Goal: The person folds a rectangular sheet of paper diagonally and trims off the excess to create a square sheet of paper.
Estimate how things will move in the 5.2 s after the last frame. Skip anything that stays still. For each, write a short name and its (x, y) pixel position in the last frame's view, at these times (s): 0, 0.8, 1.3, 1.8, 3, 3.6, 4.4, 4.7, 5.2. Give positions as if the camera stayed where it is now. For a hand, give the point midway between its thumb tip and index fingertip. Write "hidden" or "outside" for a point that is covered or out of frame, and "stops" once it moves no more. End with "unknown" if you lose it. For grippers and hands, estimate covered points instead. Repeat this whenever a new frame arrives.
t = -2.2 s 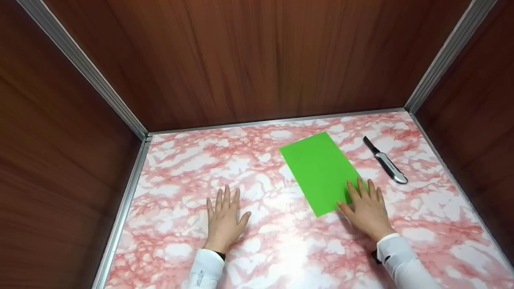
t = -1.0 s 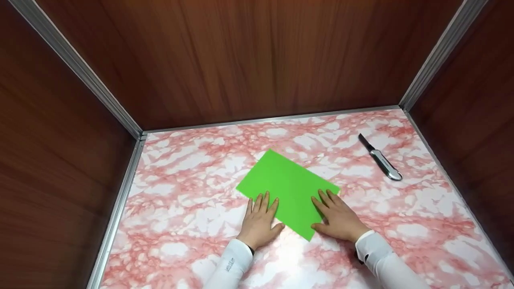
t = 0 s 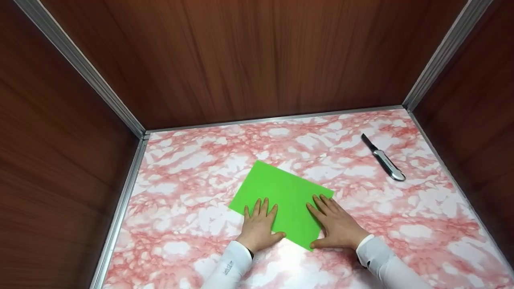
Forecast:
green sheet of paper: (284, 201) (283, 201) (282, 201) hidden (281, 195) (276, 189) (280, 188) (276, 189) (274, 187)

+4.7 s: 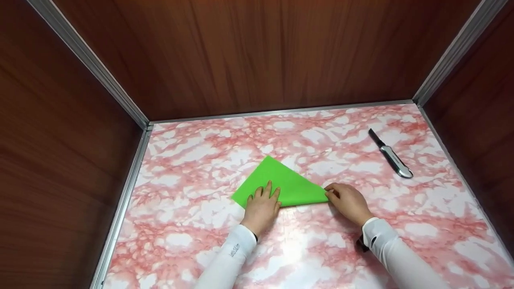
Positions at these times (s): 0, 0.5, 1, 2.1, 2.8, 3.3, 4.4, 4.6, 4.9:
left hand: (285, 193) (293, 196) stops
right hand: (328, 189) (329, 190) (334, 191) (334, 191) (331, 193) (332, 192) (335, 190) stops

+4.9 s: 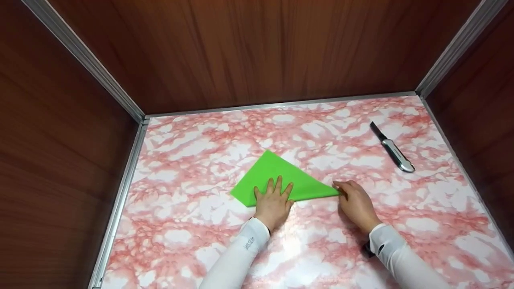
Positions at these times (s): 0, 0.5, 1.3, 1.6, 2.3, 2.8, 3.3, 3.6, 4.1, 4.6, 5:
right hand: (340, 185) (341, 184) (338, 185) (337, 186) (338, 186) (320, 187) (295, 207) (294, 207) (298, 208) stops

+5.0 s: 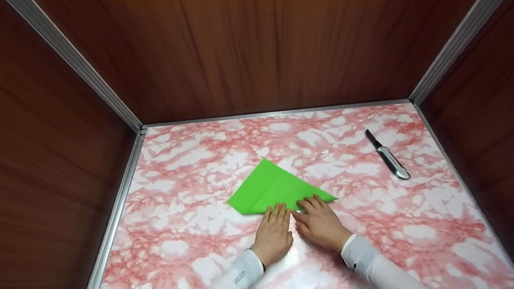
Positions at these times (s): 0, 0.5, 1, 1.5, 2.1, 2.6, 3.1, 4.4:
right hand: (298, 213) (298, 214) (297, 215) (297, 215) (298, 214) (306, 211) (345, 206) (345, 203)

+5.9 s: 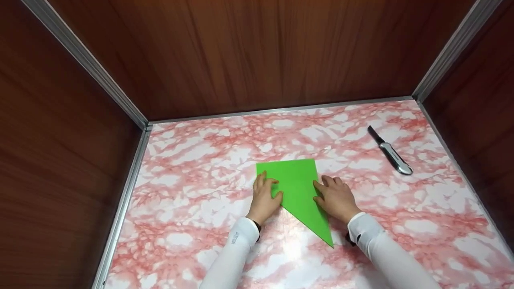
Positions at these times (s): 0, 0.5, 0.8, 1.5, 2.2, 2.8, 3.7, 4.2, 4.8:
green sheet of paper: (297, 190) (297, 190) (298, 187) (299, 171) (303, 173) (302, 174) (303, 181) (305, 184) (309, 195)
left hand: (284, 185) (263, 175) (270, 175) (267, 166) (266, 171) stops
right hand: (318, 187) (317, 187) (322, 180) (326, 162) (334, 165) stops

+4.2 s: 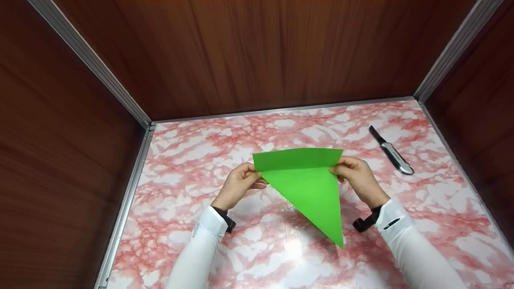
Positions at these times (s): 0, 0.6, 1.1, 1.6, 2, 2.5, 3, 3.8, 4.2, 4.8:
green sheet of paper: (306, 182) (310, 194) (307, 196) (309, 195) (304, 193) (321, 177) (303, 185) (296, 192) stops
left hand: (266, 171) (265, 171) (267, 172) (271, 172) (269, 171) (247, 166) (292, 165) (298, 173) (304, 172) (304, 175)
right hand: (333, 165) (334, 165) (331, 167) (331, 166) (328, 167) (350, 155) (324, 163) (312, 166) (308, 166) (308, 171)

